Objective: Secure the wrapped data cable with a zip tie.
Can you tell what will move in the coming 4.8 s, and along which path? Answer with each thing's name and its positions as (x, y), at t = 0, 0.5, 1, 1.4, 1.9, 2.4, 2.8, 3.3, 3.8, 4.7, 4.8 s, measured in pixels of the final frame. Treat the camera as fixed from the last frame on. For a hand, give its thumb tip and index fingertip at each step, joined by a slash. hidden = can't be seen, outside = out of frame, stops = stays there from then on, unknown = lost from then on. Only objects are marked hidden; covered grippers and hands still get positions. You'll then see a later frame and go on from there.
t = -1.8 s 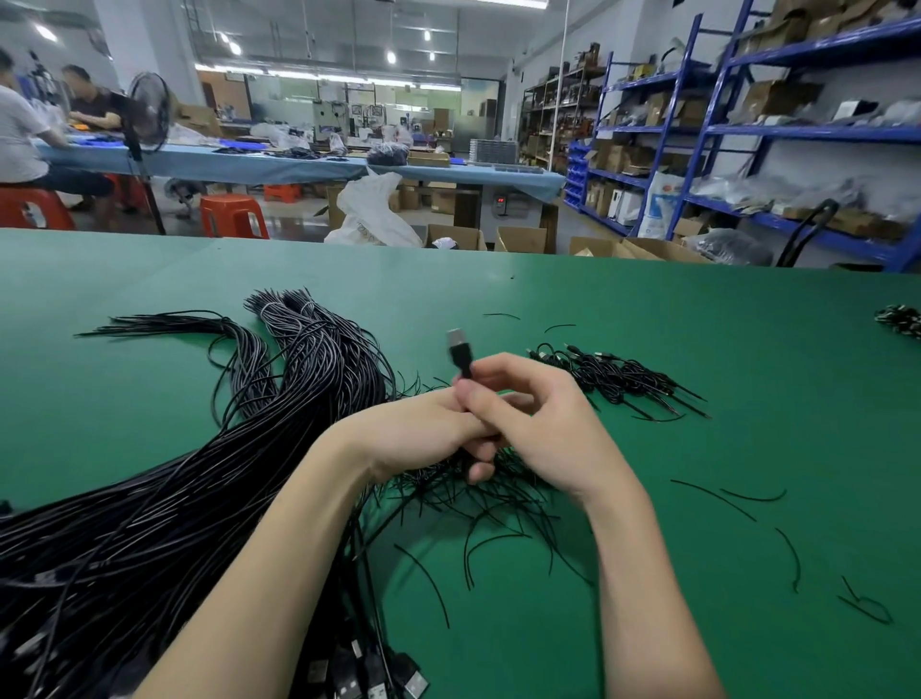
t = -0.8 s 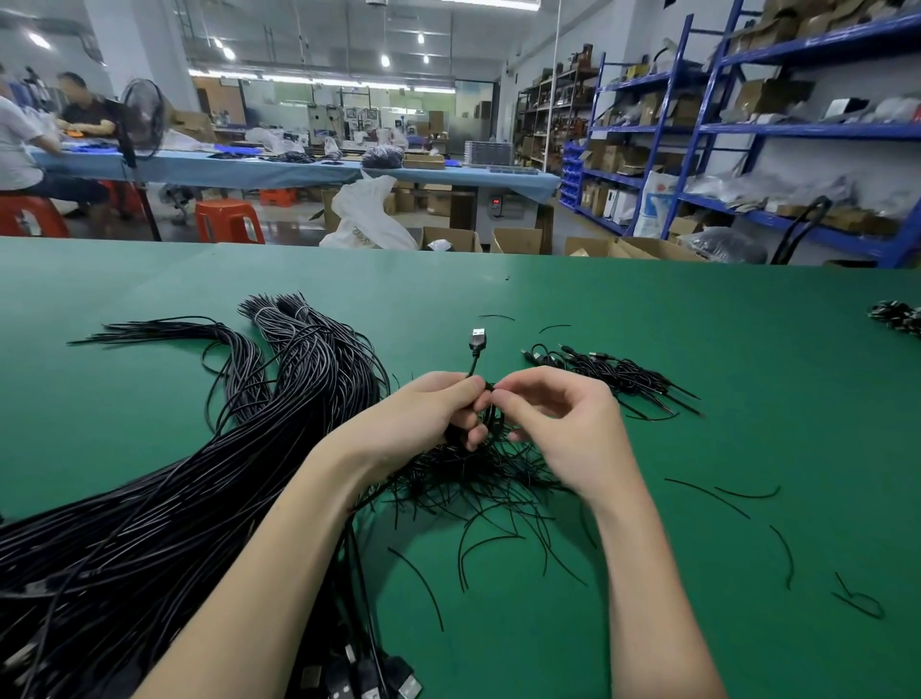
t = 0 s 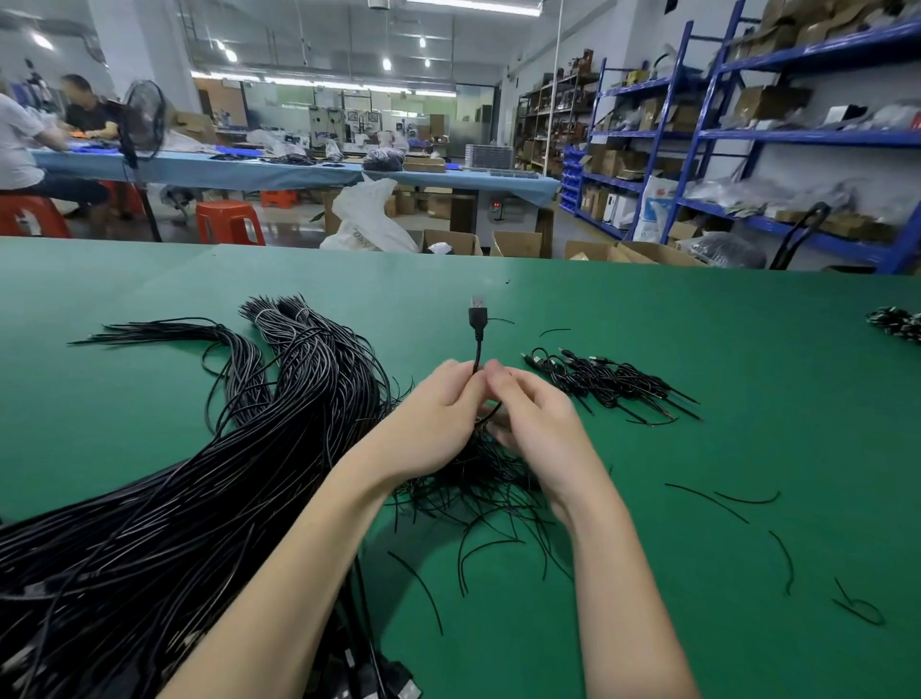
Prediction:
black USB data cable: (482, 401) (482, 396) (485, 399) (498, 397) (508, 416) (507, 414) (474, 411) (446, 384) (450, 386) (474, 401) (478, 401)
left hand: (491, 369)/(496, 408) (482, 364)/(490, 397) (481, 369)/(483, 395) (499, 402)/(494, 411) (497, 428)/(492, 432) (494, 413)/(494, 443) (474, 414)/(480, 424) (437, 397)/(446, 412) (440, 402)/(451, 416) (467, 411)/(482, 427) (468, 411)/(478, 430)
right hand: (486, 364)/(473, 376) (513, 367)/(480, 386) (497, 373)/(472, 399) (486, 361)/(485, 415) (505, 400)/(499, 415) (498, 406)/(500, 404) (468, 394)/(468, 395) (471, 428)/(473, 426) (494, 404)/(493, 411) (473, 419)/(495, 413) (476, 418)/(507, 411)

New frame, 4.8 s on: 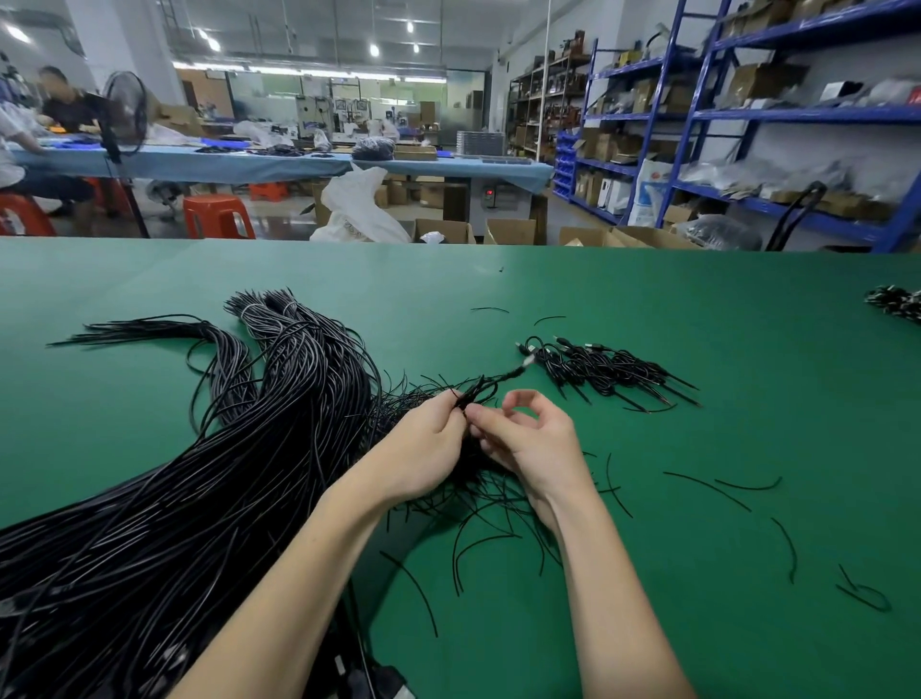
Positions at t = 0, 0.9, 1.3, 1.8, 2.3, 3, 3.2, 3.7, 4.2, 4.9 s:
black USB data cable: (469, 395) (477, 401) (491, 454) (462, 421) (461, 372) (464, 373) (466, 373) (477, 386) (466, 375) (469, 377)
thin black twist tie: (466, 409) (465, 417) (481, 428) (474, 398) (473, 360) (487, 371) (485, 362) (490, 374) (472, 374) (477, 383)
left hand: (459, 405)/(470, 424) (460, 395)/(450, 408) (493, 442)/(466, 443) (474, 417)/(459, 421) (475, 376)/(456, 379) (475, 380)/(471, 377) (474, 382)/(478, 377) (491, 390)/(490, 369) (466, 380)/(479, 380) (467, 388)/(467, 374)
right hand: (467, 413)/(500, 404) (467, 429)/(469, 429) (491, 454)/(495, 437) (474, 397)/(499, 395) (482, 379)/(499, 371) (482, 388)/(482, 364) (484, 373)/(484, 358) (490, 378)/(494, 386) (476, 373)/(476, 375) (467, 397)/(465, 402)

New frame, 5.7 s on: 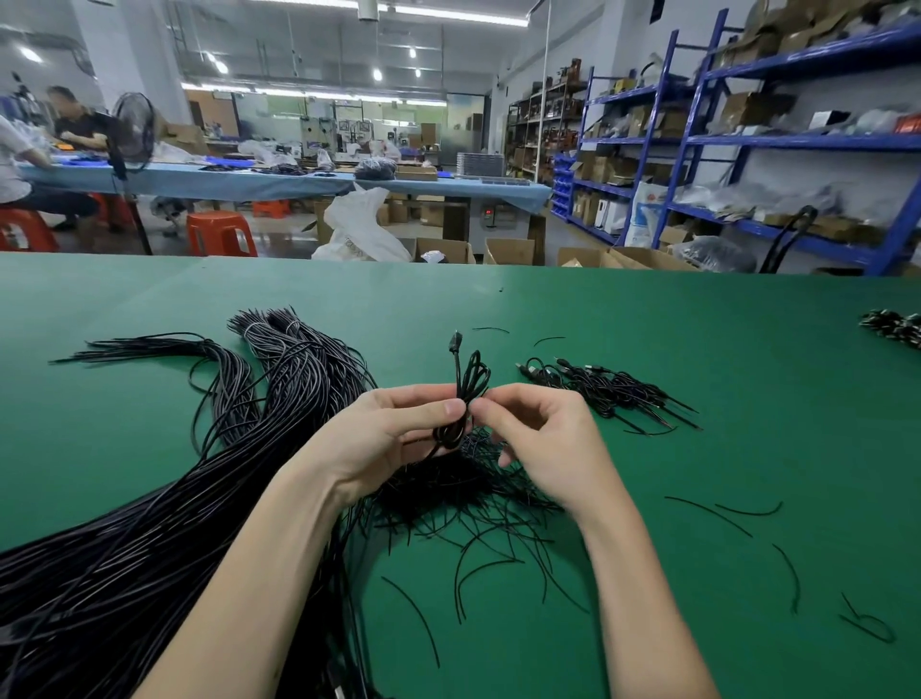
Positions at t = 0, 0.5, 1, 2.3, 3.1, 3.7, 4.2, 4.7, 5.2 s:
black USB data cable: (463, 399) (451, 400) (463, 407) (455, 405) (483, 427) stops
thin black twist tie: (469, 404) (468, 404) (478, 402) (461, 409) (475, 427) stops
left hand: (461, 413)/(471, 394) (455, 408)/(457, 396) (464, 412)/(467, 397) (459, 406)/(456, 380) (476, 433)/(476, 417) (460, 426)/(458, 433) (463, 423)/(466, 431) (460, 433)/(463, 428) (466, 426)/(465, 432)
right hand: (472, 403)/(471, 412) (470, 417)/(476, 394) (466, 413)/(461, 426) (458, 414)/(464, 407) (477, 410)/(480, 411) (487, 417)/(484, 414) (499, 419)/(504, 398) (505, 421)/(513, 412) (486, 420)/(500, 412)

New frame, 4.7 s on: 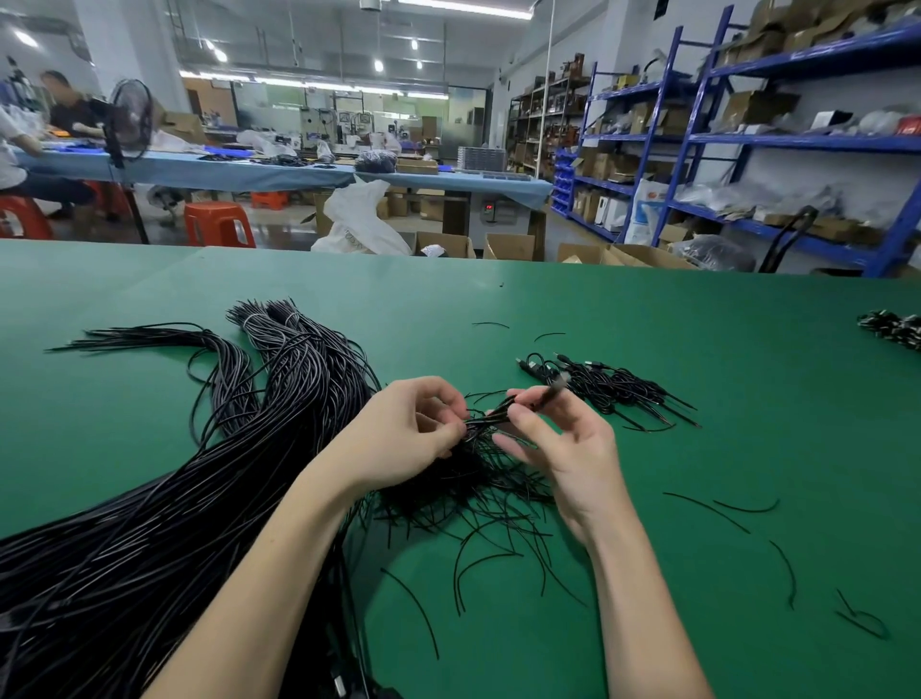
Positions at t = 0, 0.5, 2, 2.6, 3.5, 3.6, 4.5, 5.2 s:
black USB data cable: (486, 419) (487, 424) (450, 421) (461, 415) (521, 408) (526, 410) (540, 345) (520, 371)
thin black twist tie: (471, 422) (475, 423) (455, 425) (465, 418) (521, 410) (527, 411) hidden hidden
left hand: (461, 426)/(464, 421) (466, 419)/(466, 426) (435, 393)/(433, 390) (450, 395)/(442, 387) (457, 388)/(460, 390) (457, 387)/(460, 391) (451, 389)/(461, 394) (448, 386)/(460, 393)
right hand: (506, 414)/(515, 406) (487, 414)/(501, 406) (468, 431)/(470, 439) (479, 435)/(492, 420) (520, 424)/(525, 408) (525, 424)/(531, 407) (541, 331)/(536, 332) (536, 378)/(524, 366)

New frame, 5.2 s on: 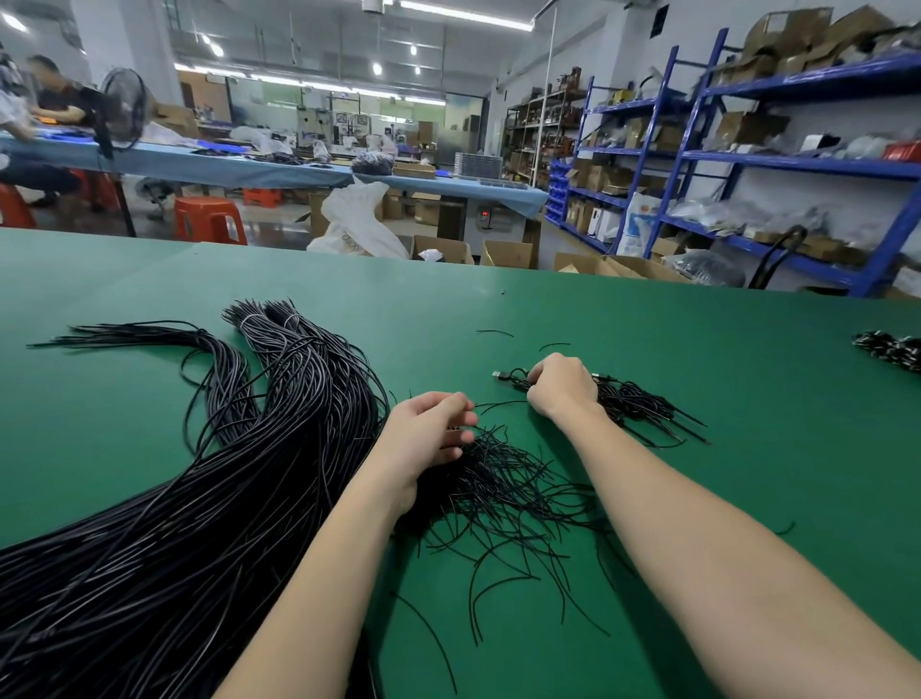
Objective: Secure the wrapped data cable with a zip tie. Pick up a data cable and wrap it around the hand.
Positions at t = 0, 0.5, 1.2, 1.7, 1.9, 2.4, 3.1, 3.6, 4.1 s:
black USB data cable: hidden hidden hidden hidden hidden hidden hidden (383, 469) (454, 473)
left hand: (464, 398)/(475, 405) (464, 398)/(475, 406) (462, 398)/(473, 395) (396, 431)/(385, 414) (393, 430)/(376, 424) (398, 408)/(389, 408) (390, 425)/(375, 429) (406, 423)/(406, 431) (517, 397)/(516, 398)
right hand: (546, 390)/(533, 377) (529, 390)/(540, 377) (494, 452)/(493, 445) (479, 461)/(475, 457) (481, 461)/(475, 459) (481, 462)/(477, 466) (481, 469)/(476, 475) (482, 465)/(476, 471) (486, 421)/(467, 435)

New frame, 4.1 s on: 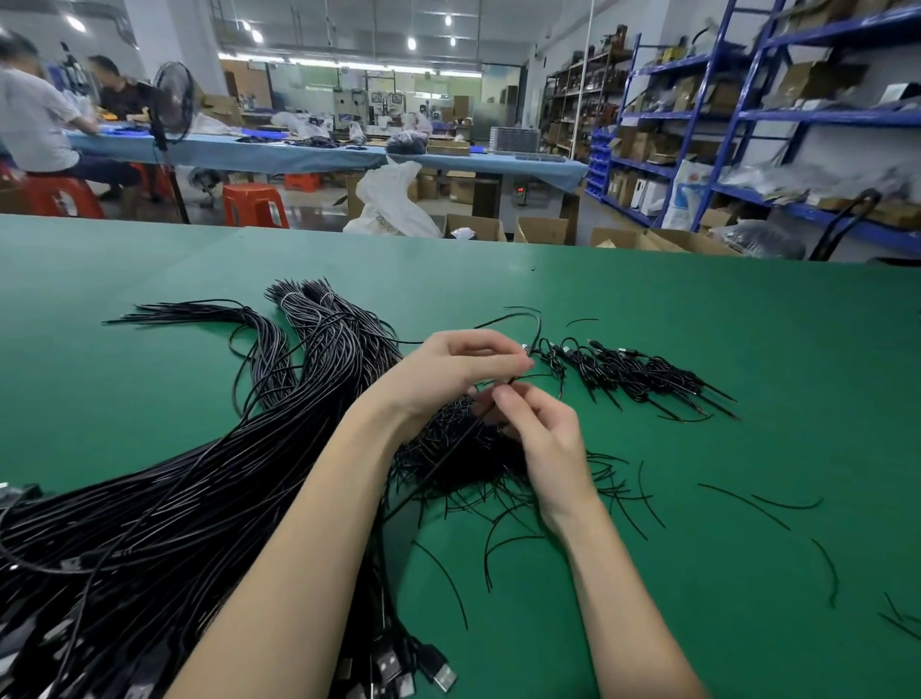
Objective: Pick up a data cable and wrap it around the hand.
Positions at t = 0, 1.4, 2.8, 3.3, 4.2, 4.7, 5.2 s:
black USB data cable: (463, 435) (482, 400) (480, 370) (481, 424) (490, 358) (496, 463) (493, 374)
left hand: (525, 365)/(524, 366) (498, 344)/(544, 375) (461, 298)/(535, 314) (522, 377)/(541, 451) (462, 297)/(532, 311) (549, 408)/(538, 500) (483, 319)/(528, 346)
right hand: (493, 387)/(476, 400) (486, 405)/(473, 419) (493, 396)/(482, 425) (520, 415)/(519, 419) (518, 379)/(510, 405) (515, 399)/(526, 433) (525, 368)/(519, 375)

